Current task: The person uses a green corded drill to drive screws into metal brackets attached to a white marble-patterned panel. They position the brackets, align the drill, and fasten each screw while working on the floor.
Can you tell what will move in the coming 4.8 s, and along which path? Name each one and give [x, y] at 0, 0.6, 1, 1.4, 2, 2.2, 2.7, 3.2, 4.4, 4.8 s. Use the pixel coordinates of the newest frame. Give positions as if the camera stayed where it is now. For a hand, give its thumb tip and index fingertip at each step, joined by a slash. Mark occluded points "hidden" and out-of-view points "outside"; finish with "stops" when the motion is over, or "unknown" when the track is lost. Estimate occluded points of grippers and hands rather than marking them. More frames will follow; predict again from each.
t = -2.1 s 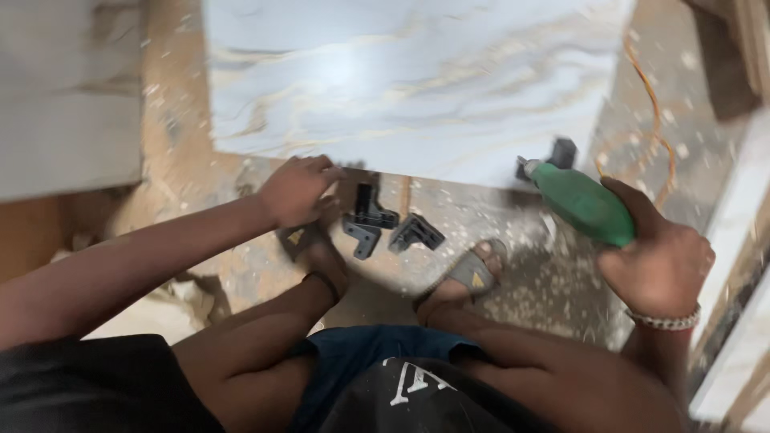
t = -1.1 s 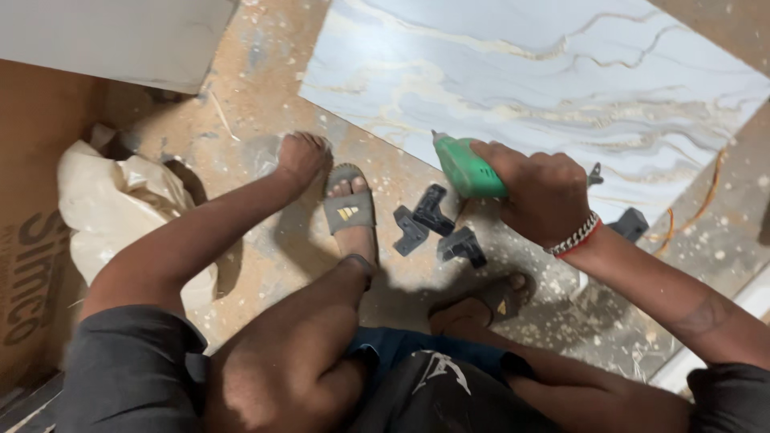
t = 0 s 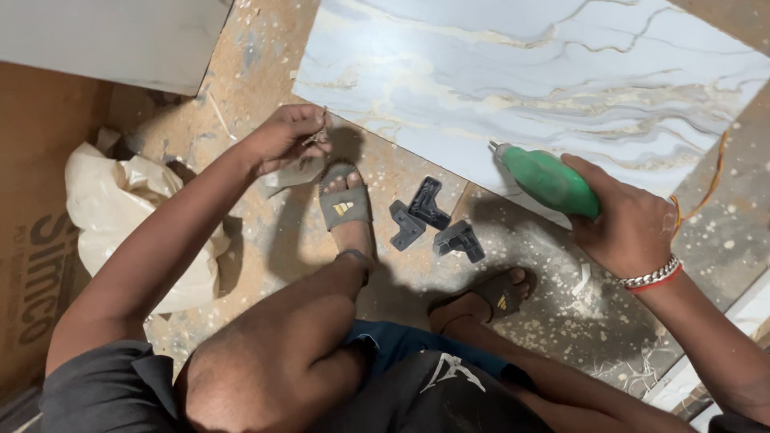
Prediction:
green corded drill: [547, 180] [681, 269] [685, 288] [676, 292] [669, 287] [662, 286] [654, 287] [649, 288] stops
handful of screws: [320, 132] [630, 170] [631, 179] [584, 170] [581, 174] [577, 174] [588, 172] [575, 174] [573, 179] [581, 182]
single metal screw: hidden hidden hidden hidden hidden hidden hidden [604, 146] [599, 155] [612, 159]
left hand: [321, 119]/[326, 128] [629, 180]/[629, 188] [640, 190]/[633, 188] [612, 143]/[616, 143] [607, 148]/[604, 152] [605, 151]/[601, 154] [614, 151]/[607, 152] [602, 153]/[607, 145] [599, 161]/[606, 152] [616, 165]/[624, 152]
right hand: [569, 213]/[563, 153] [647, 297]/[717, 278] [658, 311]/[723, 303] [651, 312]/[714, 303] [646, 308]/[705, 299] [642, 305]/[702, 299] [652, 311]/[698, 299] [645, 305]/[676, 306] [652, 317]/[694, 304] [648, 316]/[694, 303]

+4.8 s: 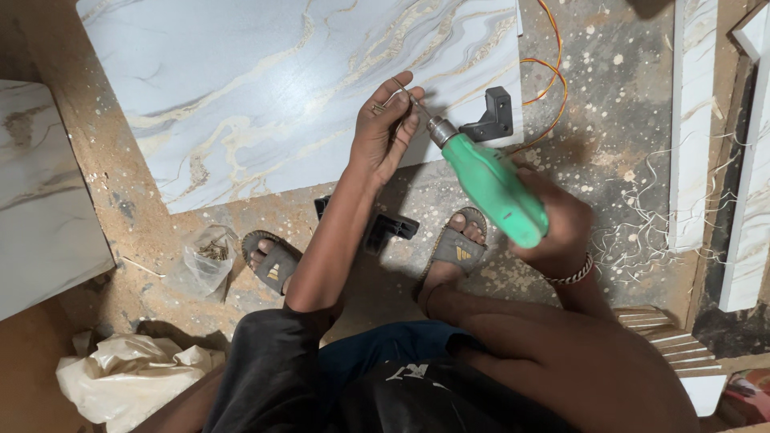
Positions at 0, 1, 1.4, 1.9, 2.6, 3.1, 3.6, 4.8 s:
green corded drill: [492, 186] [522, 173] [523, 179] [532, 175] [567, 164] [644, 76] outside outside
dark gray L-shaped bracket: [389, 229] [389, 229] [389, 229] [424, 193] [447, 34] outside outside outside
single metal screw: [402, 91] [415, 78] [420, 89] [429, 79] [482, 53] outside outside outside
left hand: [405, 95]/[410, 77] [410, 94]/[424, 94] [411, 165]/[416, 168] [413, 225]/[415, 212] [422, 63]/[410, 42] outside outside outside
right hand: [511, 204]/[526, 170] [511, 198]/[546, 160] [511, 206]/[546, 165] [516, 203]/[556, 163] [542, 194]/[597, 156] [617, 105]/[675, 69] outside outside

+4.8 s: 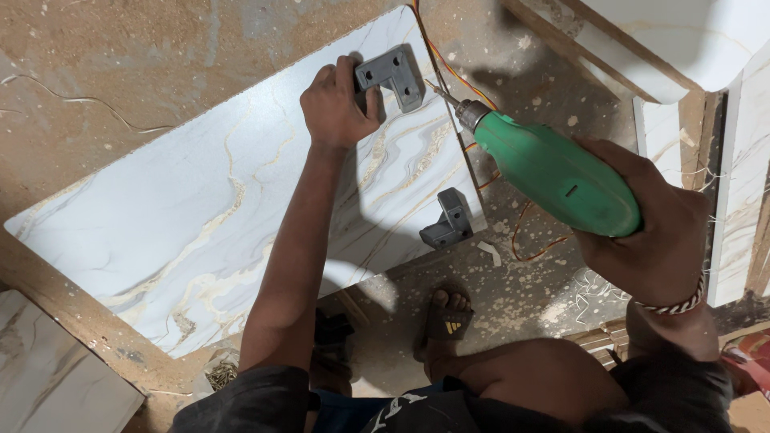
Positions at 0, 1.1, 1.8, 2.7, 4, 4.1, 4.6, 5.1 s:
green corded drill: [553, 172] [523, 186] [478, 158] [459, 141] [439, 145] [437, 146] [436, 137] [435, 153]
dark gray L-shaped bracket: [395, 72] [387, 79] [383, 82] [381, 85] stops
single metal screw: [433, 87] [408, 113] [394, 108] [382, 119] [362, 123] [361, 124] [368, 127] [368, 132]
right hand: [564, 208]/[587, 138] [539, 217]/[547, 152] [512, 188]/[498, 126] [493, 171]/[471, 105] [476, 172]/[439, 114] [473, 172]/[442, 115] [483, 168]/[447, 121] [477, 182]/[442, 122]

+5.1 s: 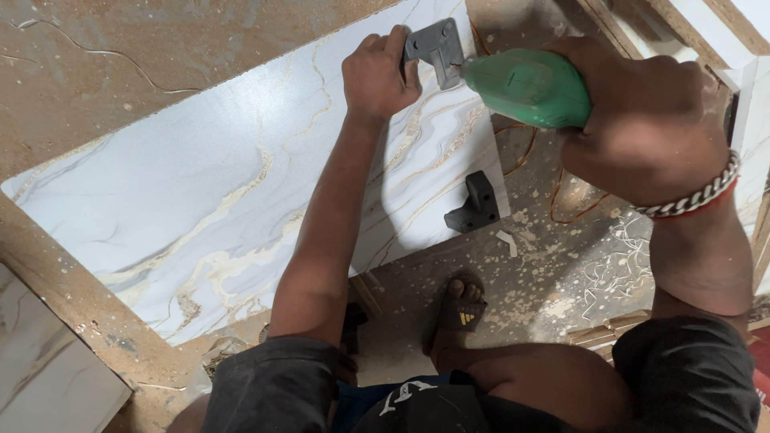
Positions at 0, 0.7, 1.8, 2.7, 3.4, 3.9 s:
green corded drill: [526, 88] [526, 88] [519, 85] [507, 50] [502, 33] [490, 22]
left hand: [410, 63]/[403, 35] [410, 63]/[404, 36] [412, 62]/[405, 36] [410, 58]/[401, 30] [407, 56]/[400, 22] [407, 53]/[399, 16]
right hand: [563, 123]/[547, 47] [566, 125]/[552, 54] [549, 119]/[539, 45] [536, 91]/[527, 8] [530, 68]/[514, 1] [517, 53]/outside

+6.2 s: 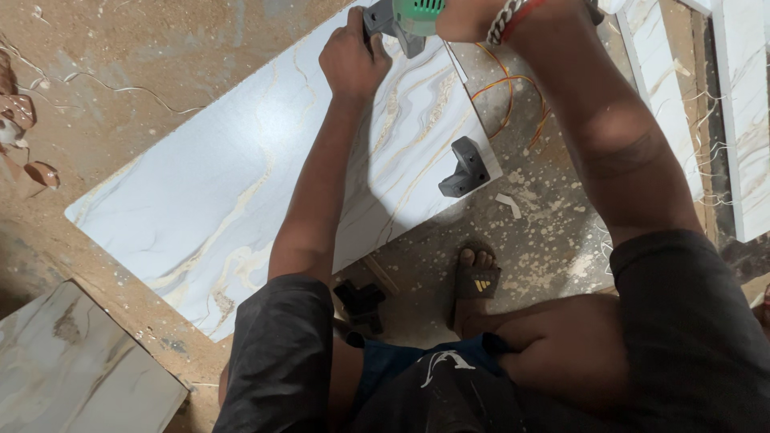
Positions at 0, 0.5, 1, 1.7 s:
left hand: [375, 35]/[362, 11] [377, 35]/[362, 8] [341, 40]/[348, 44] [373, 65]/[386, 54]

